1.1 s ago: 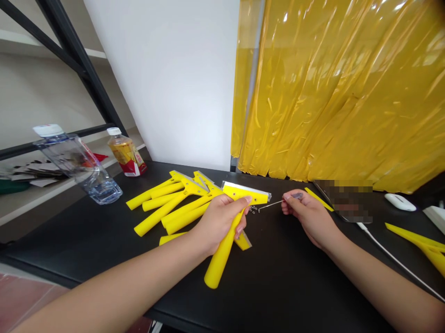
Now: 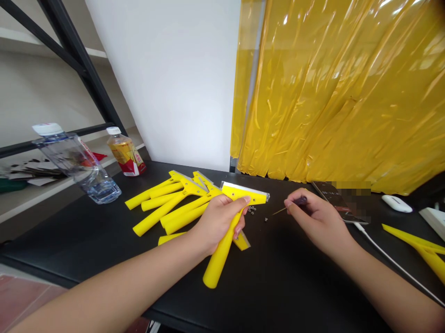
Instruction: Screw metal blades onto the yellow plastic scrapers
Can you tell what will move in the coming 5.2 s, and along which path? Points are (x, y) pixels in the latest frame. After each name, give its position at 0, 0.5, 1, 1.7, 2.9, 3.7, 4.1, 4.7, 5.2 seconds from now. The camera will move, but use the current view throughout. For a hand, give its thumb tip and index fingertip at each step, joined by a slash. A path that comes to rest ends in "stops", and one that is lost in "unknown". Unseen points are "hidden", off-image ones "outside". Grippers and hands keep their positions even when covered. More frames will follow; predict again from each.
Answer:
yellow scraper with metal blade: (230, 231) (230, 231) (230, 231) (228, 236) (231, 243) (231, 242) (222, 250) (218, 251) (218, 251)
small screwdriver: (291, 205) (293, 207) (293, 208) (307, 205) (300, 206) (302, 212) (292, 216) (289, 218) (288, 218)
small metal screw: (266, 219) (266, 219) (266, 219) (269, 216) (262, 213) (261, 214) (257, 211) hidden hidden
left hand: (252, 196)/(244, 215) (251, 196)/(244, 215) (251, 197)/(244, 215) (253, 204)/(244, 218) (260, 210)/(250, 226) (259, 209)/(249, 225) (256, 207)/(242, 228) (253, 204)/(239, 227) (253, 204)/(239, 228)
right hand: (287, 202)/(288, 206) (283, 206)/(285, 212) (285, 206)/(287, 211) (304, 199)/(304, 202) (299, 206)/(299, 204) (299, 212)/(298, 211) (295, 226)/(294, 218) (291, 228)/(295, 221) (291, 227)/(294, 218)

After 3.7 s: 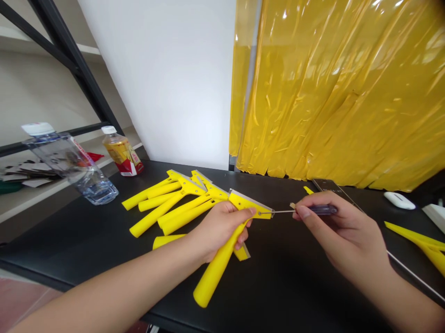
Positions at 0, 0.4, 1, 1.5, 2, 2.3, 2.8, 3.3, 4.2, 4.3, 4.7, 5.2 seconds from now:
yellow scraper with metal blade: (229, 243) (220, 251) (217, 252) (217, 252) (217, 251) (216, 252) (215, 251) (216, 250) (222, 222) (223, 219) (226, 216) (246, 241)
small screwdriver: (303, 211) (293, 216) (290, 218) (288, 218) (287, 217) (287, 218) (285, 216) (285, 215) hidden hidden hidden hidden
left hand: (259, 209)/(249, 225) (256, 206)/(241, 228) (252, 204)/(238, 228) (252, 203)/(238, 228) (252, 204)/(238, 229) (252, 203)/(237, 227) (251, 203)/(236, 225) (251, 202)/(236, 221) (239, 190)/(237, 194) (234, 189)/(234, 191) (238, 189)/(238, 192) (267, 217)/(275, 233)
right hand: (299, 211)/(299, 210) (295, 225)/(294, 218) (292, 228)/(295, 220) (292, 227)/(295, 217) (291, 226)/(293, 218) (291, 226)/(294, 217) (291, 227)/(292, 219) (288, 221)/(295, 222) (284, 204)/(272, 199) (275, 206)/(262, 203) (260, 218)/(251, 213) (266, 209)/(265, 213)

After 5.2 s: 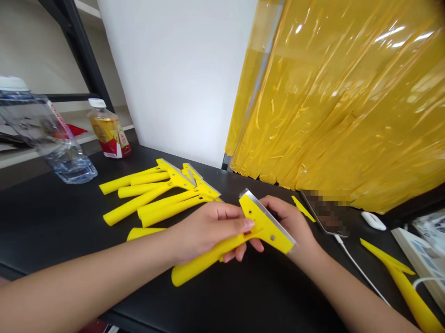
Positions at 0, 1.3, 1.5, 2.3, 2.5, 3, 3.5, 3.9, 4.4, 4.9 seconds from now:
yellow scraper with metal blade: (229, 243) (231, 250) (229, 248) (223, 237) (222, 237) (222, 237) (225, 229) (214, 212) stops
small screwdriver: hidden hidden hidden hidden hidden hidden hidden (275, 198) (265, 200) (266, 201)
left hand: (256, 221)/(261, 239) (261, 238)/(259, 235) (262, 235)/(260, 232) (254, 220)/(247, 220) (255, 223)/(244, 218) (254, 223)/(242, 217) (250, 207)/(244, 210) (233, 185)/(231, 190) (234, 187)/(234, 192) (234, 189)/(234, 193)
right hand: (254, 213)/(252, 217) (255, 221)/(246, 224) (256, 219)/(245, 222) (259, 209)/(247, 224) (256, 212)/(254, 226) (255, 212)/(254, 227) (261, 202)/(255, 212) (268, 199)/(267, 201) (270, 194)/(267, 197) (270, 194)/(267, 197)

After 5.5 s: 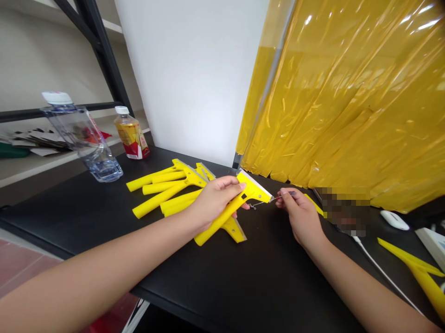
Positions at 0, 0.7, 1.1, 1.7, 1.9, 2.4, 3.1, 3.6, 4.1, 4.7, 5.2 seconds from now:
yellow scraper with metal blade: (229, 209) (229, 209) (229, 209) (227, 210) (227, 210) (227, 215) (234, 227) stops
small screwdriver: (278, 197) (281, 197) (283, 197) (285, 195) (285, 195) (305, 189) (288, 195) stops
small metal screw: hidden (258, 205) (258, 205) (261, 205) (261, 205) (268, 194) (250, 196) stops
left hand: (248, 186)/(247, 190) (250, 186)/(247, 191) (250, 186)/(247, 191) (247, 186)/(245, 190) (247, 186)/(244, 191) (239, 190)/(239, 191) (249, 200)/(251, 203) (249, 200)/(250, 201) (249, 200)/(250, 202) (251, 202)/(250, 209) (251, 202)/(250, 208)
right hand: (282, 190)/(279, 193) (286, 191)/(282, 196) (288, 190)/(284, 195) (289, 187)/(286, 191) (291, 186)/(287, 191) (319, 180)/(310, 184) (300, 193)/(292, 191) stops

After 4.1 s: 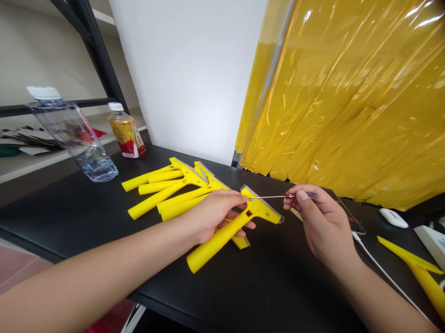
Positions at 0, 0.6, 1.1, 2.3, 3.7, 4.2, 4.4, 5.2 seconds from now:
small screwdriver: (287, 196) (290, 196) (289, 198) (284, 218) (281, 214) (282, 214) (280, 216) (276, 215)
left hand: (249, 200)/(250, 201) (251, 202)/(250, 209) (251, 202)/(250, 208) (257, 205)/(256, 216) (252, 202)/(250, 212) (251, 201)/(249, 211) stops
right hand: (299, 195)/(292, 193) (303, 194)/(295, 192) (303, 195)/(294, 194) (286, 227)/(284, 222) (283, 220)/(290, 217) (285, 221)/(294, 225) (282, 222)/(291, 223) (278, 220)/(289, 228)

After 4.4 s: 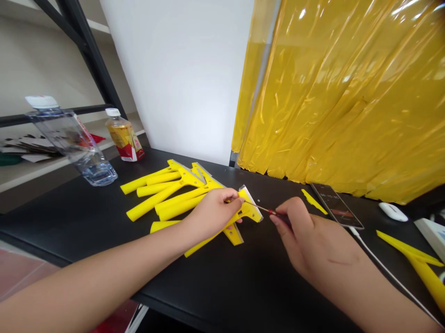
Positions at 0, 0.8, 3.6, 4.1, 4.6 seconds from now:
yellow scraper with metal blade: (229, 224) (231, 221) (192, 223) stops
yellow scraper without blade: (419, 266) (419, 266) (286, 201) (273, 206) (277, 212)
right hand: (274, 218)/(283, 219) (271, 217)/(282, 224) (281, 213)/(299, 226) (270, 227)/(282, 232) (267, 228)/(276, 231)

